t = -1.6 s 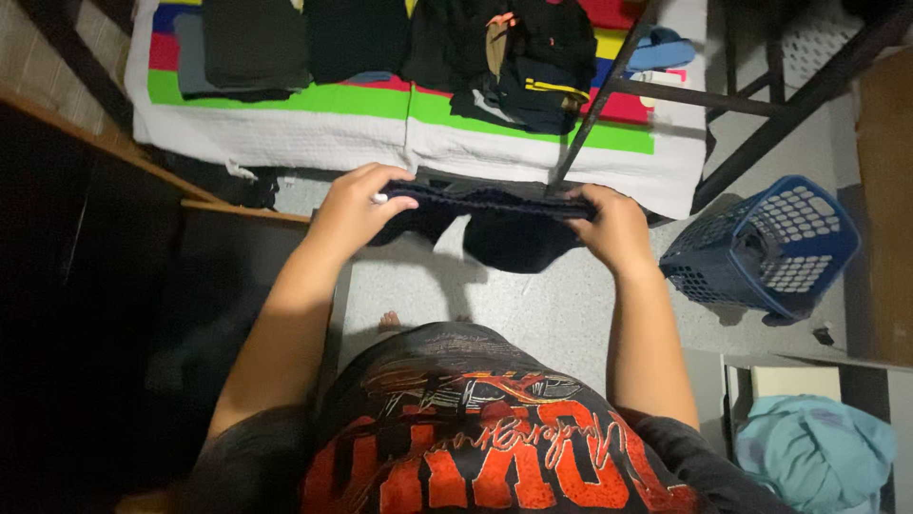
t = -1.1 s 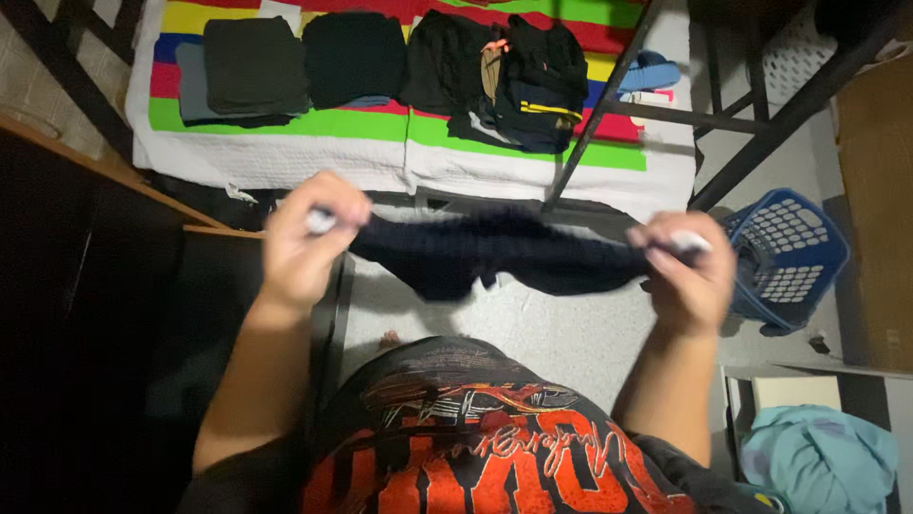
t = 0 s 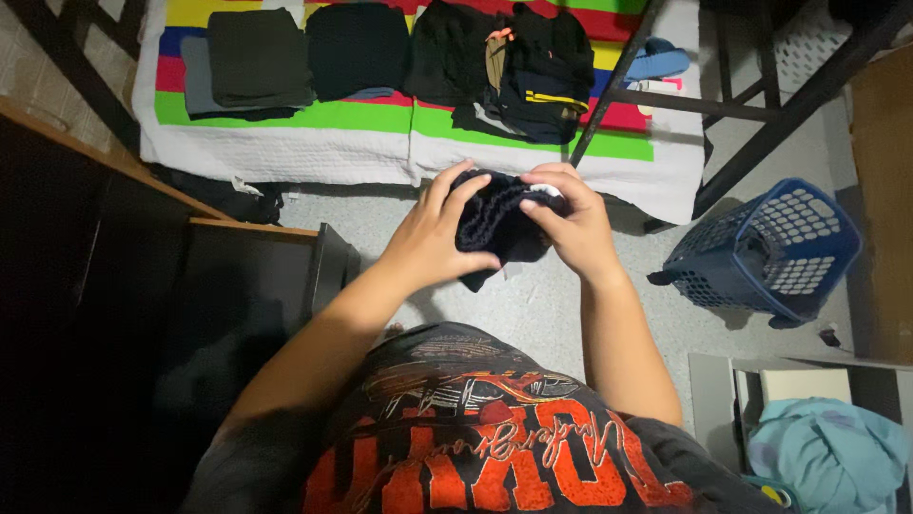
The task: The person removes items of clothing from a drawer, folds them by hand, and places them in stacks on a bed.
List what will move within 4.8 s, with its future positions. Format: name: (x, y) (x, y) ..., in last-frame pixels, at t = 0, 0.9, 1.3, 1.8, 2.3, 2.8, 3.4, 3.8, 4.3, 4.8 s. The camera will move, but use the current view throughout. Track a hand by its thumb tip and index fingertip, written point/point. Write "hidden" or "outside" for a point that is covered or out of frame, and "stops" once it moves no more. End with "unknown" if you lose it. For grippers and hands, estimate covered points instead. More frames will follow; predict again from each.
navy blue shorts: (501, 224) (479, 209) (467, 285) (479, 269) (450, 236) (478, 183) (505, 66) (515, 19) stops
left hand: (491, 261)/(482, 186) (441, 232)/(418, 195) (442, 281)/(442, 232) (427, 267)/(440, 245) (413, 233)/(412, 215) (436, 143)/(428, 126) outside (513, 67)/(506, 34) (373, 152)/(347, 143) (305, 276)/(278, 294)
right hand: (524, 208)/(524, 182) (563, 224)/(512, 221) (499, 261)/(498, 259) (526, 255)/(512, 224) (482, 245)/(485, 214) (515, 173)/(521, 150) (539, 52)/(542, 50) (563, 50)/(560, 61) (501, 49)/(496, 60) (324, 175)/(336, 174)

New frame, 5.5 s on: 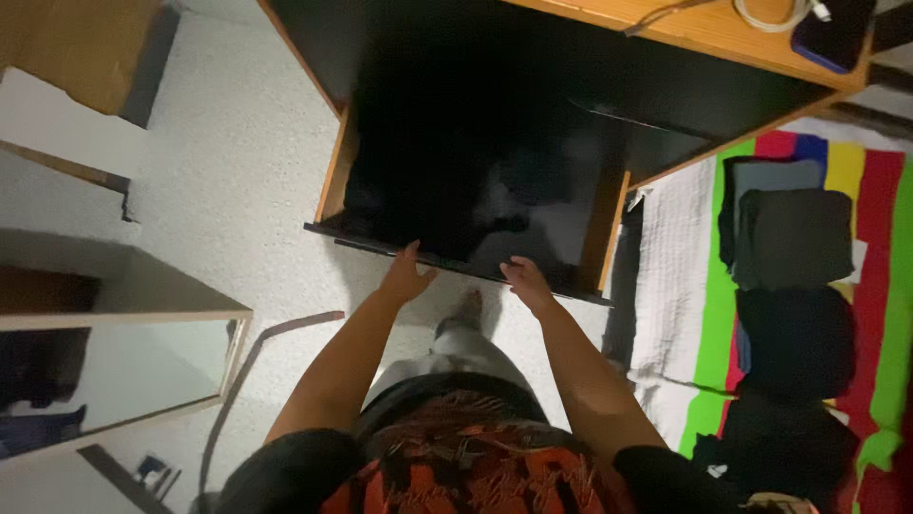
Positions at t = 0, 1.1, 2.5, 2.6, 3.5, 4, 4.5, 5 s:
small black shorts with white tag: hidden (472, 259) outside outside outside outside outside outside
left hand: (437, 269)/(413, 238) (478, 262)/(491, 252) outside outside outside outside outside outside/(528, 478)
right hand: (501, 265)/(513, 259) (515, 306)/(521, 298) outside outside outside outside outside outside

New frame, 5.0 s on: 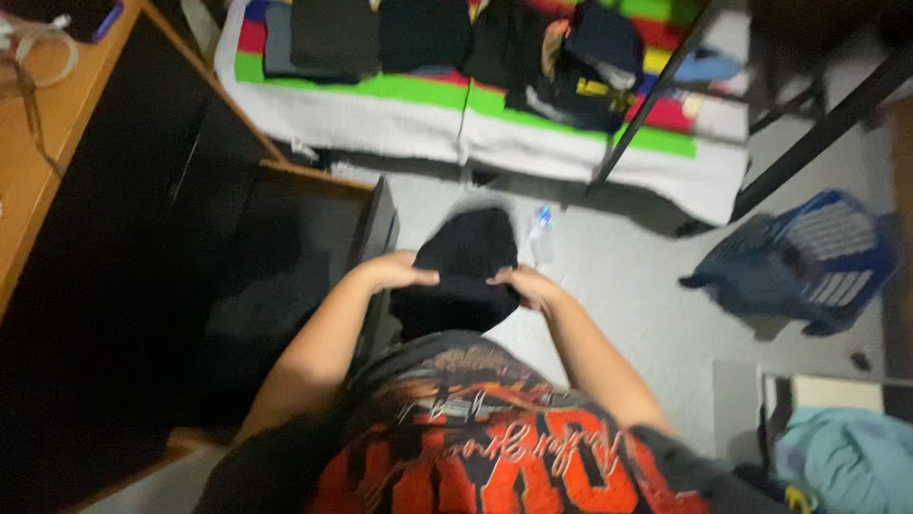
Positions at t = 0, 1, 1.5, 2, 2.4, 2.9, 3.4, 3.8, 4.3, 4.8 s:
small black shorts with white tag: (465, 271) (508, 258) (524, 216) (543, 141) (582, 62) (590, 14) outside stops
left hand: (436, 281)/(429, 268) (459, 241)/(460, 228) (474, 171)/(510, 194) (522, 117)/(516, 120) (570, 64)/(568, 41) (546, 52)/(520, 45) (452, 131)/(420, 145) (445, 220)/(417, 251) (407, 258)/(390, 282) (392, 286)/(378, 299)
right hand: (499, 267)/(491, 270) (562, 253)/(557, 237) (560, 203)/(552, 209) (577, 129)/(581, 127) (617, 33)/(627, 33) (596, 27)/(621, 10) (534, 50)/(524, 30) (471, 123)/(458, 102) (398, 186)/(377, 176) (323, 196)/(326, 179)

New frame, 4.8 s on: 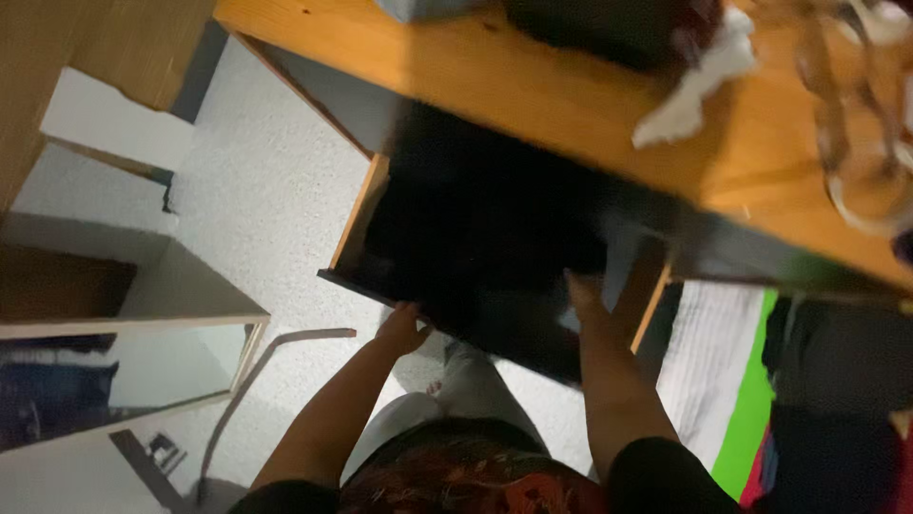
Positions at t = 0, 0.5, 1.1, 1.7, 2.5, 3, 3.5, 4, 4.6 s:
long black shorts: hidden (523, 277) (460, 315) (509, 485) outside outside outside outside outside
left hand: (429, 330)/(419, 302) (432, 338)/(428, 323) (442, 286)/(447, 298) (555, 462)/(594, 468) outside outside outside outside outside
right hand: (562, 267)/(582, 270) (560, 243)/(564, 249) (472, 313)/(491, 301) outside/(466, 507) outside outside outside outside outside

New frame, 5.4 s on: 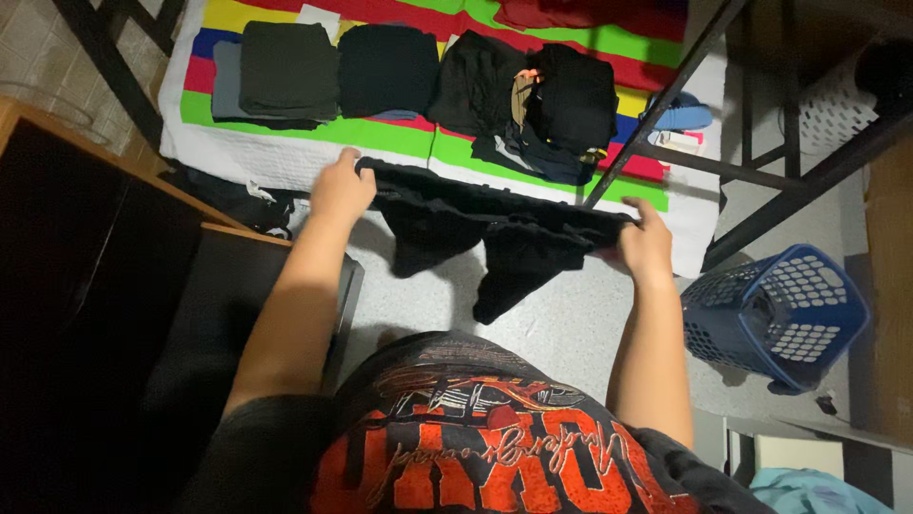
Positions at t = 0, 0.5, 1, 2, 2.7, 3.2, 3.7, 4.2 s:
long black shorts: (492, 228) (497, 229) (488, 221) (491, 230) (551, 187) (602, 196) (573, 173) (472, 287)
left hand: (364, 169)/(357, 153) (369, 169)/(376, 164) (384, 175)/(382, 136) (520, 186)/(513, 175) (440, 191)/(449, 202) (425, 204)/(426, 182) (410, 192)/(429, 184) (419, 228)/(418, 241)
right hand: (627, 225)/(627, 204) (629, 223)/(615, 211) (619, 243)/(625, 212) (524, 181)/(538, 156) (633, 207)/(657, 143) (724, 217)/(760, 161) (665, 166)/(645, 154) (527, 257)/(520, 261)

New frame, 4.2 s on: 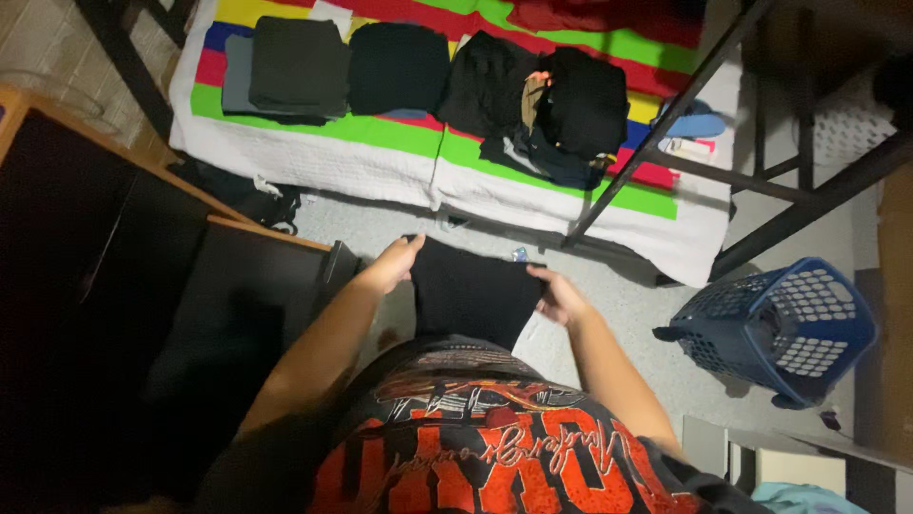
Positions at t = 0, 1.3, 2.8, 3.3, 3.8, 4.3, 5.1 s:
long black shorts: (474, 296) (451, 303) (213, 61) outside (167, 1) (208, 14) (208, 14)
left hand: (423, 235)/(422, 248) (411, 176)/(408, 138) (238, 97)/(263, 113) (207, 52)/(200, 63) (231, 119)/(200, 121) (305, 268)/(291, 278) (278, 349)/(275, 356)
right hand: (530, 268)/(522, 271) (492, 241)/(482, 242) (340, 101)/(330, 121) (289, 58)/(300, 43) (284, 84)/(279, 39) (308, 130)/(312, 122) (287, 278)/(274, 268)

